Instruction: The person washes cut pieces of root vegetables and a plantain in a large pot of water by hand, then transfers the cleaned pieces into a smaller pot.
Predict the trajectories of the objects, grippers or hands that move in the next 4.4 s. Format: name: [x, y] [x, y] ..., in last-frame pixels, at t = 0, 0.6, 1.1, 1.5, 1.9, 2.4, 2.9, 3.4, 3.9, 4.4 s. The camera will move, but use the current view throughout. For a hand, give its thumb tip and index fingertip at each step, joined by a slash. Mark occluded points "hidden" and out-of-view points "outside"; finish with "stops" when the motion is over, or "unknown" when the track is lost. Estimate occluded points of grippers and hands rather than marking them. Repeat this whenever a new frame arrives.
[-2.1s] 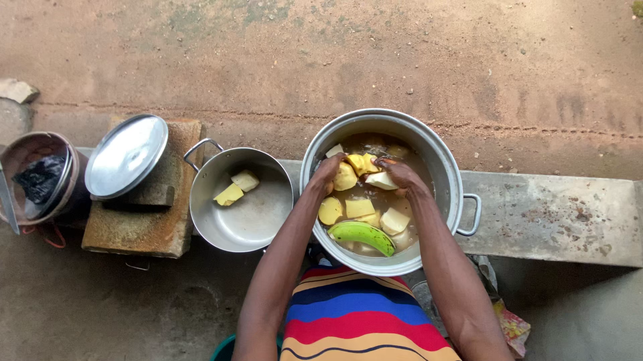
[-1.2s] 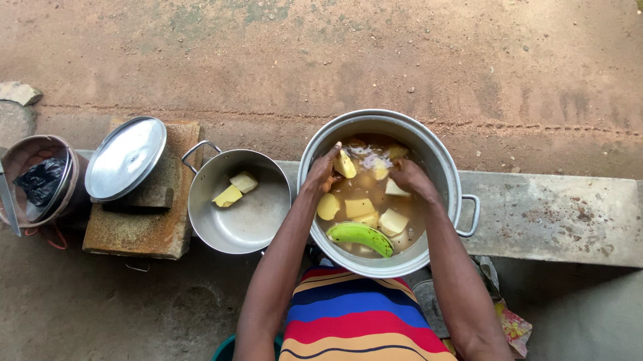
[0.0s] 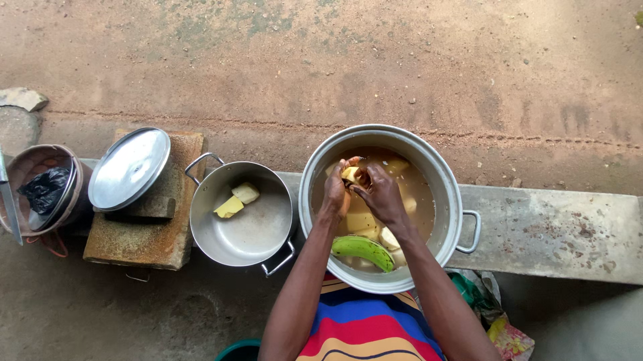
yellow root vegetable wedge: [351, 174] [350, 177] [352, 181] [351, 190] [345, 186] [355, 180] [359, 175] [359, 190] [342, 194] [349, 196]
left hand: [341, 163]/[356, 160] [335, 164]/[355, 163] [342, 167]/[359, 170] [347, 170]/[352, 168] [321, 175]/[341, 168] [332, 170]/[354, 162] [347, 173]/[345, 170] [347, 181]/[349, 182] [333, 176]/[347, 178] [339, 173]/[346, 178]
right hand: [352, 189]/[359, 178] [352, 189]/[360, 177] [358, 190]/[359, 182] [378, 185]/[381, 199] [368, 172]/[361, 181] [358, 175]/[360, 170] [356, 178]/[361, 168] [386, 171]/[386, 177] [351, 183]/[349, 191] [392, 180]/[390, 183]

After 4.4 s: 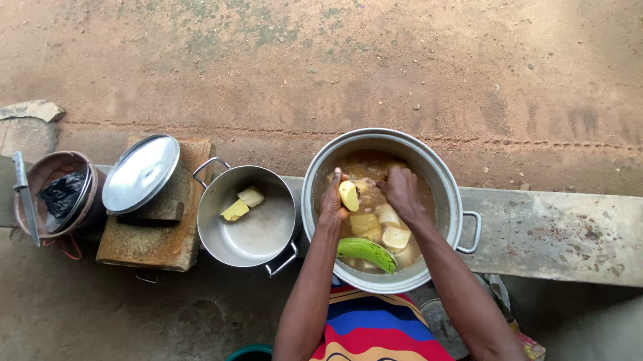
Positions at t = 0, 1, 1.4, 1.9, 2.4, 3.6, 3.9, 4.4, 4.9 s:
yellow root vegetable wedge: [349, 196] [346, 193] [348, 197] [352, 202] [351, 200] [373, 183] [377, 187] [362, 184] [304, 184]
left hand: [339, 172]/[346, 178] [327, 178]/[341, 183] [330, 175]/[341, 180] [336, 175]/[338, 175] [333, 173]/[354, 178] [359, 181]/[364, 173] [373, 185]/[371, 173] [353, 180]/[355, 176] [281, 195]/[292, 192]
right hand: [392, 179]/[389, 182] [374, 190]/[374, 192] [372, 179]/[371, 192] [374, 211]/[357, 178] [389, 191]/[390, 187] [363, 187]/[372, 172] [381, 168]/[371, 176] [359, 197]/[359, 169] [296, 191]/[298, 183]

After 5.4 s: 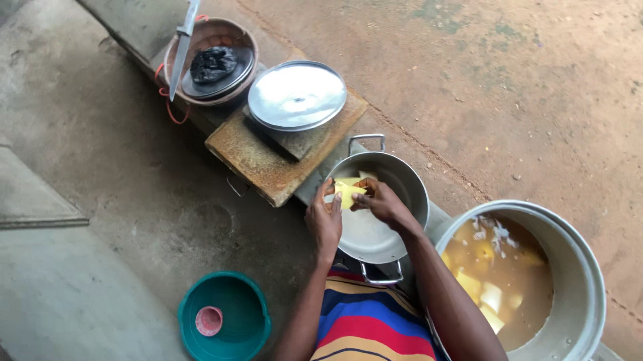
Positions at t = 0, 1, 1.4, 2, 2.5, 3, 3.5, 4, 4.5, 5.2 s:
yellow root vegetable wedge: [349, 194] [333, 206] [339, 199] [331, 196] stops
left hand: [338, 196]/[328, 182] [284, 223]/[276, 226] [341, 204]/[338, 188] [434, 210]/[425, 200] [462, 240]/[457, 235] [428, 258]/[427, 254] [478, 255]/[473, 249] [481, 212]/[472, 215] [483, 202]/[479, 216] [463, 220]/[471, 227]
right hand: [352, 195]/[352, 191] [340, 203]/[343, 189] [358, 196]/[362, 191] [473, 220]/[470, 212] [514, 266]/[514, 272] [471, 260]/[465, 266] [466, 256]/[456, 262] [492, 241]/[477, 242] [502, 237]/[484, 234] [494, 226]/[480, 222]

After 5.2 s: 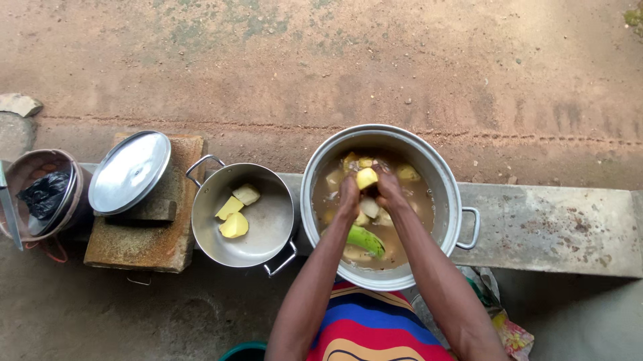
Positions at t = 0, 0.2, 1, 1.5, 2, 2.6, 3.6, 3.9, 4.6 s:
pale yellow root vegetable block: [367, 178] [366, 179] [360, 182] [357, 184] [361, 191] [346, 197] [353, 190] [351, 192] [358, 181]
left hand: [351, 175]/[363, 176] [361, 181]/[365, 180] [354, 192]/[354, 182] [347, 178]/[358, 180] [347, 179]/[358, 176] [328, 185]/[333, 181] [337, 175]/[350, 166] [341, 184]/[341, 170] [340, 180]/[340, 170]
right hand: [375, 164]/[366, 167] [366, 171]/[362, 171] [369, 182]/[378, 186] [350, 189]/[350, 179] [369, 170]/[361, 174] [375, 174]/[367, 178] [368, 180]/[364, 177] [383, 183]/[388, 189] [362, 184]/[360, 171]

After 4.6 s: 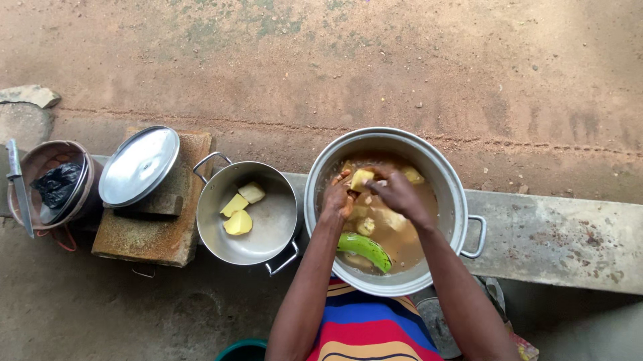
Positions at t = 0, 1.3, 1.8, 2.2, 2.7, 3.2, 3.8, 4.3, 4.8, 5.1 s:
pale yellow root vegetable block: [361, 180] [395, 190] [355, 171] [335, 172] [263, 195] [260, 204] stops
left hand: [343, 179]/[344, 169] [390, 200]/[386, 173] [347, 176]/[355, 169] [331, 176]/[336, 176] [248, 205]/[244, 198] [243, 207]/[243, 205] [301, 174]/[309, 177] [350, 176]/[352, 188] [356, 176]/[361, 192] [361, 171]/[366, 182]
right hand: [364, 183]/[363, 171] [399, 174]/[390, 179] [385, 181]/[394, 161] [323, 196]/[326, 161] [252, 206]/[253, 185] [260, 204]/[252, 191] [377, 168]/[379, 163] [399, 179]/[401, 185] [379, 177]/[379, 191] [394, 154]/[380, 171]

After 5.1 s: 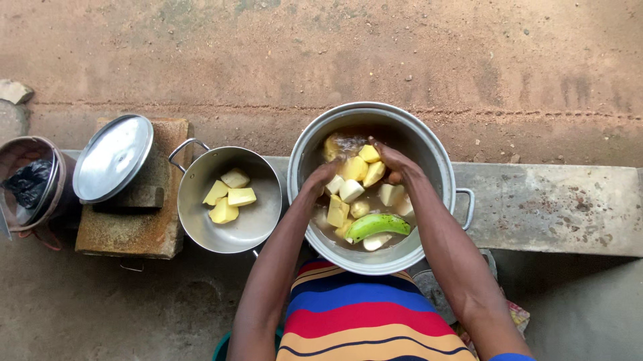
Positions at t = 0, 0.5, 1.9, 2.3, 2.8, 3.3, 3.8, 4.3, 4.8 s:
white root vegetable chunk: hidden hidden [340, 185] [336, 180] [329, 173] [339, 171] [337, 163] [346, 170] [350, 164]
rounded yellow root vegetable chunk: [354, 168] [357, 172] [337, 166] [334, 167] [365, 168] [363, 167] [359, 164] [364, 159] [369, 156]
left hand: [342, 156]/[348, 166] [346, 158]/[352, 166] [328, 156]/[339, 162] [327, 161]/[332, 166] [319, 160]/[339, 164] [341, 152]/[343, 156] [329, 155]/[333, 154] [353, 161]/[354, 156] [360, 162]/[356, 157]
right hand: [372, 137]/[359, 156] [364, 144]/[353, 160] [361, 160]/[372, 171] [353, 184]/[357, 169] [359, 160]/[362, 157] [364, 151]/[359, 153] [349, 175]/[353, 162] [368, 144]/[363, 153] [369, 143]/[368, 148]

